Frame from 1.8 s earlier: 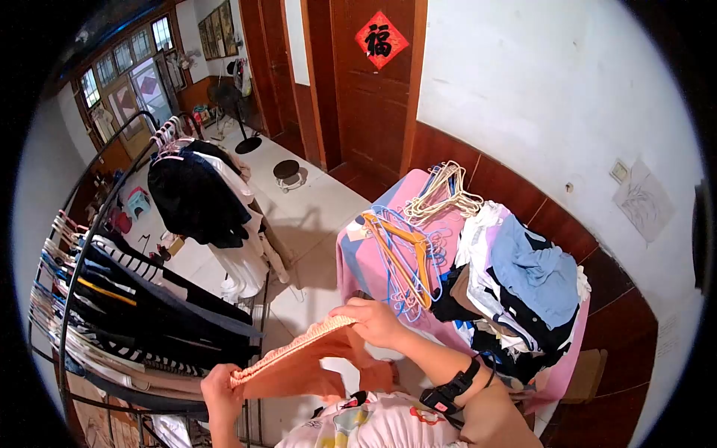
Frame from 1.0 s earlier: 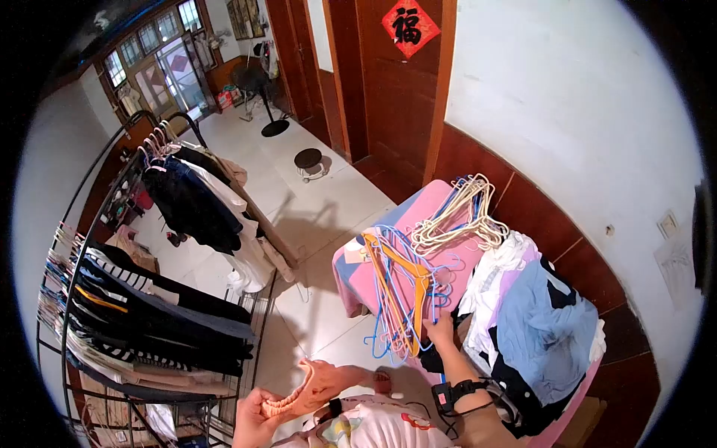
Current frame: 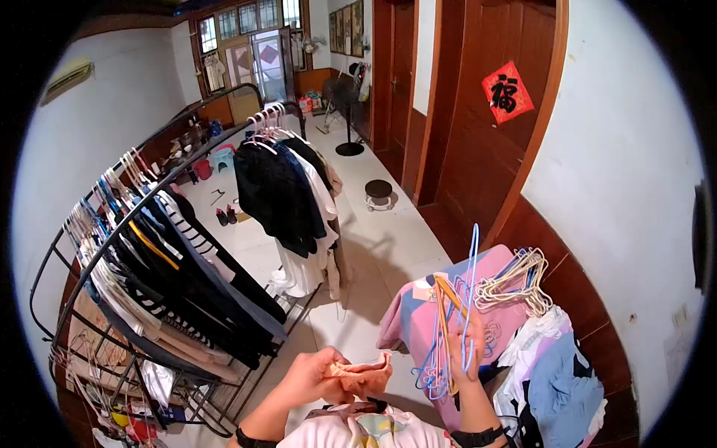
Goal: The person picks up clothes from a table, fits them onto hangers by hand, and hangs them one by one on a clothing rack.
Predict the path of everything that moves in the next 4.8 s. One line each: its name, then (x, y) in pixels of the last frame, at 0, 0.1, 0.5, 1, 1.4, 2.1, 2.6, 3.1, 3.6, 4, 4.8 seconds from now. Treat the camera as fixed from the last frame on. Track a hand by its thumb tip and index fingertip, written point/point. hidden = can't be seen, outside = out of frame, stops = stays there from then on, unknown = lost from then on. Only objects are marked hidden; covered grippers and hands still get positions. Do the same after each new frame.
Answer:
peach pants: (363, 379) (365, 375) (363, 384) (376, 394) (372, 399) (344, 379) (312, 358) (343, 357) (332, 343) (329, 329) (315, 323)
light blue hanger: (469, 302) (439, 300) (342, 351) (345, 346) (343, 348) (399, 337) (398, 366) (394, 324) (415, 268) (320, 265) (301, 267)
left hand: (345, 377)/(345, 363) (348, 376)/(347, 362) (339, 380)/(333, 369) (342, 391)/(332, 385) (347, 399)/(341, 387) (300, 345)/(309, 342) (304, 325)/(309, 325) (320, 326)/(323, 317) (287, 292)/(292, 280) (232, 281)/(234, 275) (222, 280)/(226, 275)
right hand: (439, 338)/(452, 317) (405, 351)/(401, 340) (360, 377)/(352, 367) (360, 380)/(356, 371) (359, 383)/(356, 376) (405, 362)/(405, 348) (418, 371)/(408, 362) (389, 325)/(403, 304) (376, 357)/(368, 333) (446, 325)/(446, 318) (370, 307)/(355, 291)

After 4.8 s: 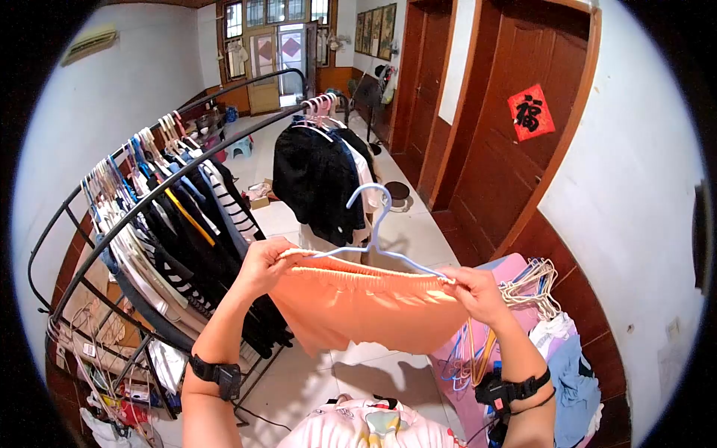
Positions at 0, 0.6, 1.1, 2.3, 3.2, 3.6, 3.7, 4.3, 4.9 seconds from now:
peach pants: (364, 308) (373, 304) (372, 287) (305, 184) (322, 211) stops
light blue hanger: (373, 249) (366, 238) (354, 212) (313, 137) stops
light blue pants: (571, 392) (571, 392) (571, 392) (571, 392) (571, 392) (571, 392) (571, 392) (599, 376) (602, 397)
left hand: (295, 255)/(300, 250) (309, 261)/(305, 251) (324, 219)/(322, 213) (334, 197)/(320, 172) (393, 334)/(405, 324) (445, 405)/(456, 396) (457, 409)/(466, 401) (554, 401)/(559, 394) (554, 407)/(557, 403)
right hand: (451, 286)/(441, 271) (451, 274)/(446, 257) (430, 249)/(429, 248) (337, 172)/(340, 172) (414, 345)/(417, 341) (459, 418)/(462, 414) (469, 423)/(470, 421) (526, 431)/(529, 430) (559, 438)/(568, 429)

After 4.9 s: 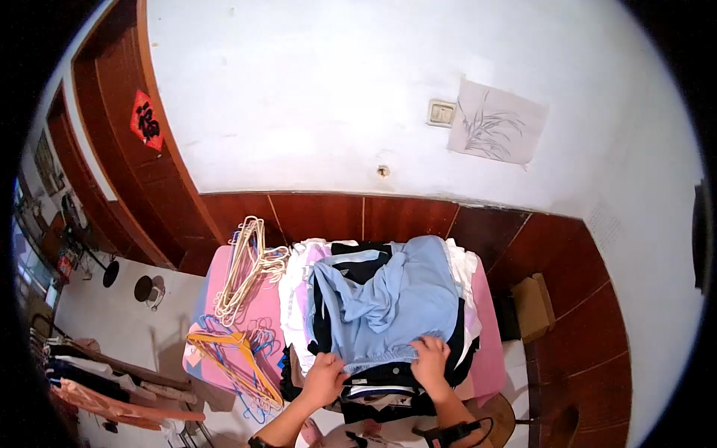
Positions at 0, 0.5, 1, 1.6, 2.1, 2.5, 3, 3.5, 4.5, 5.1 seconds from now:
light blue pants: (387, 308) outside outside hidden outside outside (132, 420) (145, 416) (129, 443) (129, 432)
pale pink hanger: hidden hidden hidden hidden hidden hidden (241, 371) (197, 390) (142, 413) (116, 386)
left hand: (344, 372)/(342, 365) outside outside unknown
right hand: (416, 356)/(412, 342) (366, 434)/(362, 431) outside outside (248, 359)/(254, 355) (253, 350)/(258, 350) (240, 349)/(240, 350) (173, 366)/(172, 362) (139, 383)/(138, 382) (102, 383)/(104, 375)

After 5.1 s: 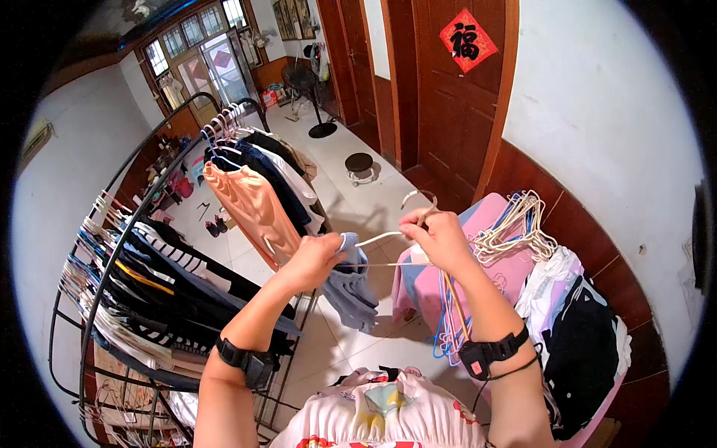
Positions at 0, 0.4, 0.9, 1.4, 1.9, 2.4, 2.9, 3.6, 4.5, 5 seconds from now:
light blue pants: (351, 286) (338, 268) (334, 289) (328, 289) (307, 299) (320, 331) (338, 363) (334, 395) (289, 399) (264, 398)
pale pink hanger: (409, 237) (402, 195) (321, 209) (307, 223) (326, 250) (333, 293) (362, 292) (322, 339) (269, 344) (265, 361)
left hand: (339, 250)/(348, 241) (317, 219)/(323, 212) (254, 236)/(258, 226) (249, 246)/(254, 235) (269, 263)/(274, 253) (263, 276)/(267, 268) (280, 307)/(271, 302) (259, 348)/(254, 347) (215, 352)/(212, 348) (225, 362)/(216, 344)
right hand: (403, 223)/(407, 217) (360, 289)/(359, 264) (432, 275)/(430, 267) (440, 262)/(433, 253) (332, 260)/(333, 254) (328, 295)/(329, 297) (418, 309)/(420, 286) (415, 357)/(417, 347) (342, 408)/(356, 389) (333, 397)/(331, 386)

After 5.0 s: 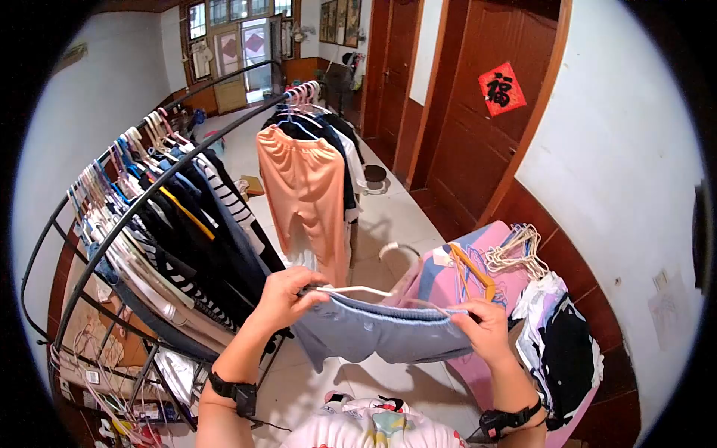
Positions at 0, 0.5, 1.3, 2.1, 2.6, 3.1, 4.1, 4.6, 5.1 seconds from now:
light blue pants: (379, 334) (372, 348) (364, 330) (371, 296) (346, 228) (302, 179) (304, 203) stops
pale pink hanger: (392, 293) (392, 321) (360, 277) (354, 240) (323, 168) (300, 124) (304, 135) hidden hidden
left hand: (331, 300)/(327, 279) (300, 295)/(301, 282) (297, 272)/(288, 264) (330, 232)/(321, 213) (321, 195)/(300, 170) (312, 174)/(300, 154) (347, 216)/(349, 204) (424, 329)/(419, 323) (491, 387)/(492, 384)
right hand: (454, 322)/(452, 312) (430, 345)/(434, 334) (424, 313)/(424, 305) (420, 275)/(408, 269) (357, 188)/(353, 188) (313, 140)/(309, 140) (365, 221)/(363, 221) (446, 340)/(445, 335) (493, 412)/(493, 408)

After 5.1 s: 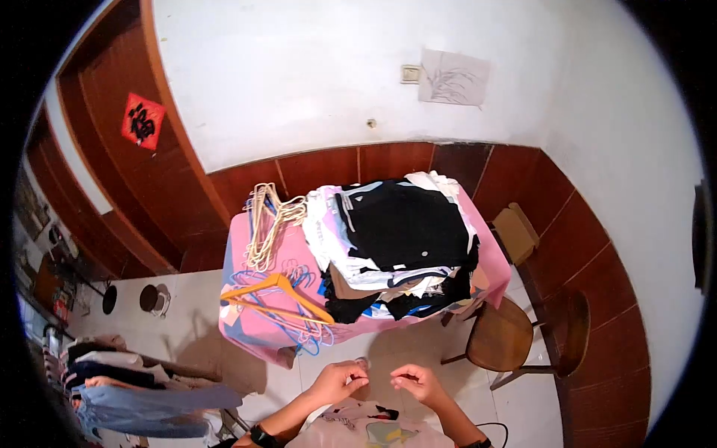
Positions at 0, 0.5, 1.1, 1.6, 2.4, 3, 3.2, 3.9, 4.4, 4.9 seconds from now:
black buttoned shorts: (409, 227) (405, 210) (418, 216) (447, 244) (425, 290) (342, 325) (321, 336) (294, 404) (315, 424) (273, 387)
left hand: (364, 375)/(363, 371) (382, 265)/(389, 251) (418, 275)/(415, 266) (455, 287)/(447, 266) (363, 297)/(356, 294) (233, 323)/(237, 319) (210, 337)/(217, 336) (242, 420)/(244, 422) outside/(283, 447) (245, 418)/(243, 414)
right hand: (399, 377)/(394, 373) (424, 299)/(421, 298) (432, 259)/(426, 264) (463, 257)/(461, 257) (462, 267)/(455, 257) (385, 230)/(386, 228) (362, 229)/(365, 233) (331, 348)/(336, 341) (350, 371)/(345, 369) (314, 349)/(311, 346)

